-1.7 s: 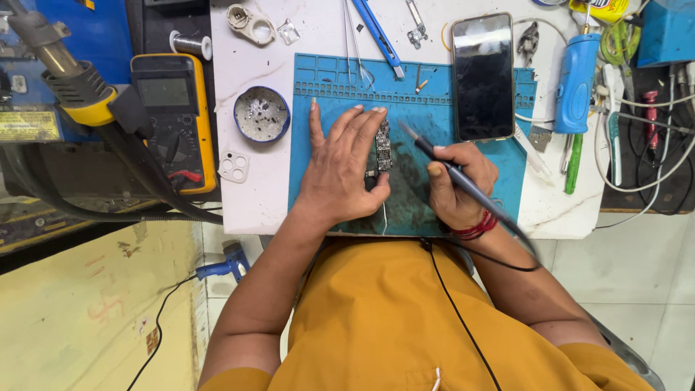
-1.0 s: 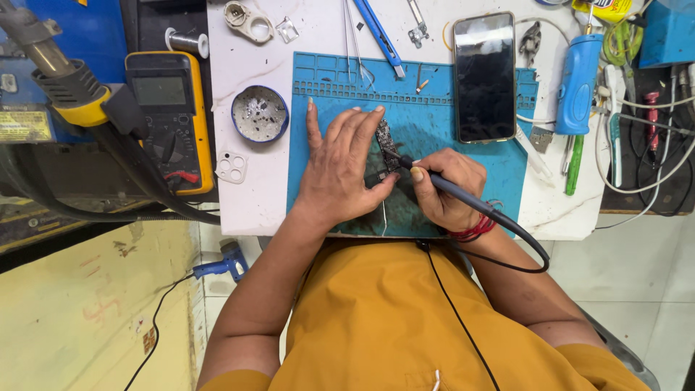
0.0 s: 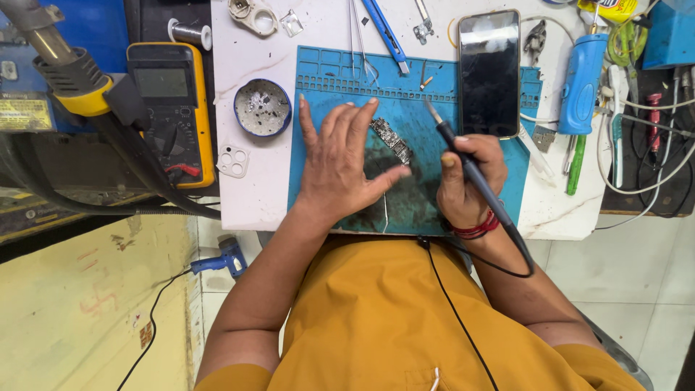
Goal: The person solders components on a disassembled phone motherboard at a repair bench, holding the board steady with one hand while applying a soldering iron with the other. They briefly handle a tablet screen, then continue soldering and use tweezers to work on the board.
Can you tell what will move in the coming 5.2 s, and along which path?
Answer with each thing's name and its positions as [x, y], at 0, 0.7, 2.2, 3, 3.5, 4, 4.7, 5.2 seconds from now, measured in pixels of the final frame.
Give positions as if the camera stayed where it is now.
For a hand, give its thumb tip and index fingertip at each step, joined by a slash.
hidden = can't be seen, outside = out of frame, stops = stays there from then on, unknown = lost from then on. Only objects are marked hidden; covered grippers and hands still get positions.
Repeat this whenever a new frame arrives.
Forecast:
dark grey soldering iron: [470, 167] [460, 184] [454, 184] stops
left hand: [397, 168]/[372, 102] [380, 151]/[373, 138] stops
right hand: [444, 155]/[460, 143] [430, 161]/[432, 165] [423, 160]/[428, 165] [422, 160]/[427, 164] stops

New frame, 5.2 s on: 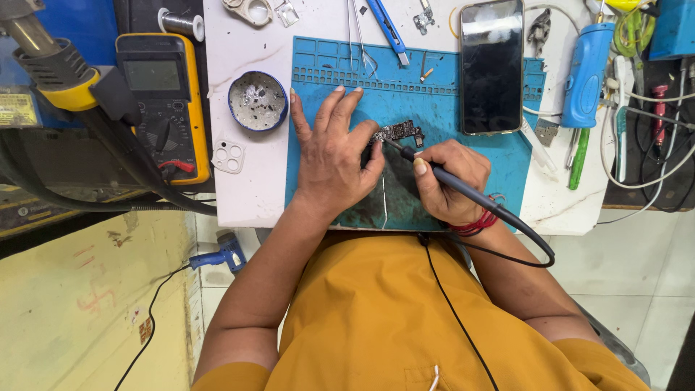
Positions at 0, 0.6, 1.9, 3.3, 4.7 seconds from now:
dark grey soldering iron: [451, 180] [450, 180] [468, 174] [459, 174] [510, 133]
right hand: [418, 156]/[422, 158] [418, 156]/[423, 158] [439, 148]/[442, 152] [430, 150]/[435, 156] [455, 126]/[521, 93]

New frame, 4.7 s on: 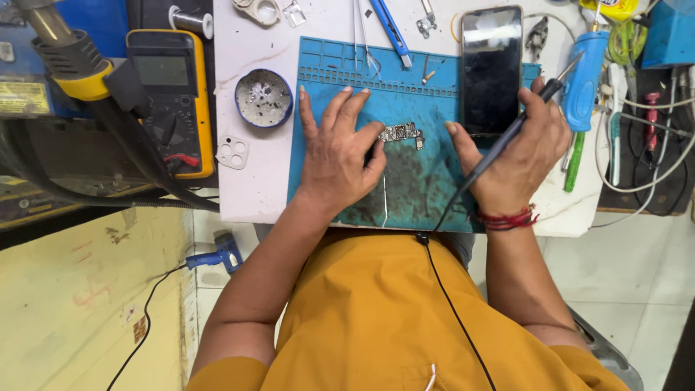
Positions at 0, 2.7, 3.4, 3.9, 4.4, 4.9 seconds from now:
dark grey soldering iron: [509, 135] hidden [585, 195] [470, 155] [468, 168] [457, 167]
left hand: [379, 146]/[377, 133] [380, 141]/[375, 114] [381, 144]/[382, 118] [407, 165]/[379, 106] [402, 162]/[385, 91] [399, 160]/[383, 92]

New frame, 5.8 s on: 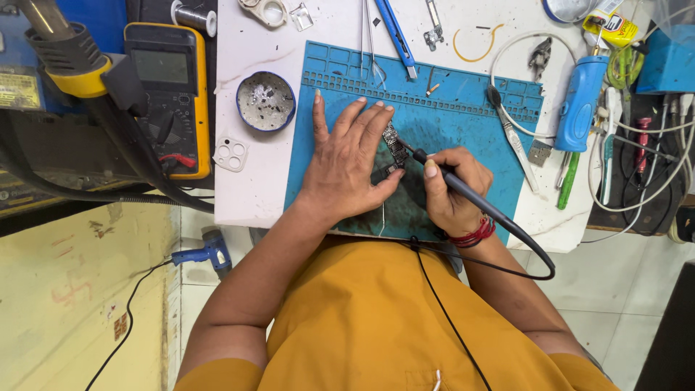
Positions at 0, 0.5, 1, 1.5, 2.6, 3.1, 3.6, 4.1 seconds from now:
dark grey soldering iron: [458, 185] [451, 189] [451, 190] [461, 185] [439, 198] [437, 207] [452, 195] [451, 196]
left hand: [399, 174]/[386, 108] [398, 174]/[387, 107] [399, 174]/[386, 107] [389, 159]/[380, 118] [381, 151]/[384, 139] [384, 149]/[385, 139] [383, 154]/[388, 145] [384, 156]/[383, 139]
right hand: [429, 161]/[435, 161] [426, 164]/[431, 164] [426, 164]/[431, 165] [436, 162]/[443, 157] [409, 174]/[416, 166] [404, 177]/[410, 166] [428, 161]/[432, 151] [425, 171]/[431, 171]

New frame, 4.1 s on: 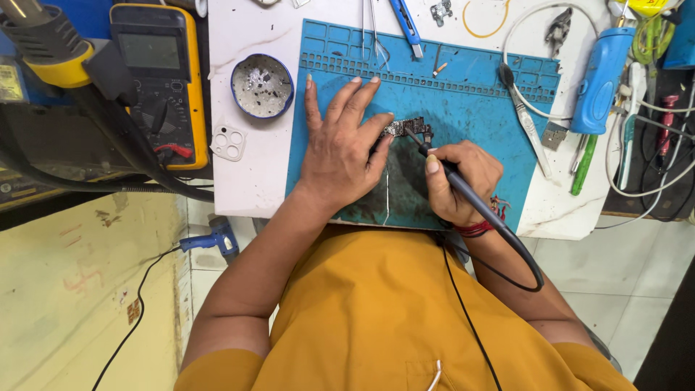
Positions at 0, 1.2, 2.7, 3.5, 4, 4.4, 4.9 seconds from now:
dark grey soldering iron: [458, 182] [441, 197] [458, 181] [430, 172] [473, 168] [463, 176] [461, 181]
left hand: [388, 141]/[387, 123] [389, 135]/[391, 128] [388, 145]/[387, 129] [380, 134]/[379, 107] [396, 164]/[394, 96] stops
right hand: [432, 156]/[438, 156] [413, 163]/[413, 153] [428, 152]/[435, 151] [413, 153]/[422, 130] [448, 149]/[447, 138] [436, 154]/[436, 153] [434, 155]/[434, 155]

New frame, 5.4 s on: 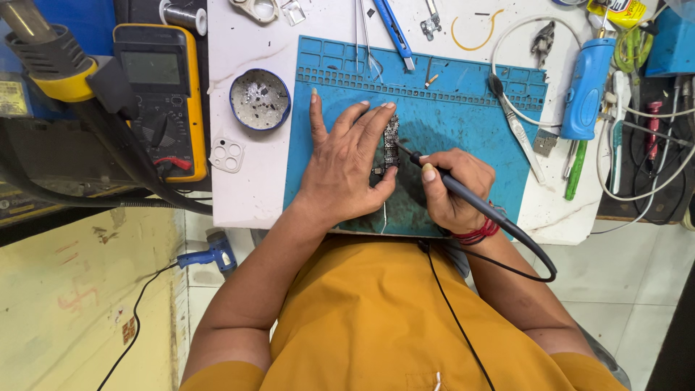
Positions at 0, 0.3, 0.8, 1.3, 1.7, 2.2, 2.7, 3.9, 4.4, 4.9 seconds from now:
left hand: [393, 171]/[387, 102] [393, 172]/[387, 102] [393, 171]/[387, 101] [392, 171]/[387, 102] [390, 171]/[388, 102] [391, 172]/[388, 102] [392, 172]/[389, 104] [382, 158]/[386, 113] stops

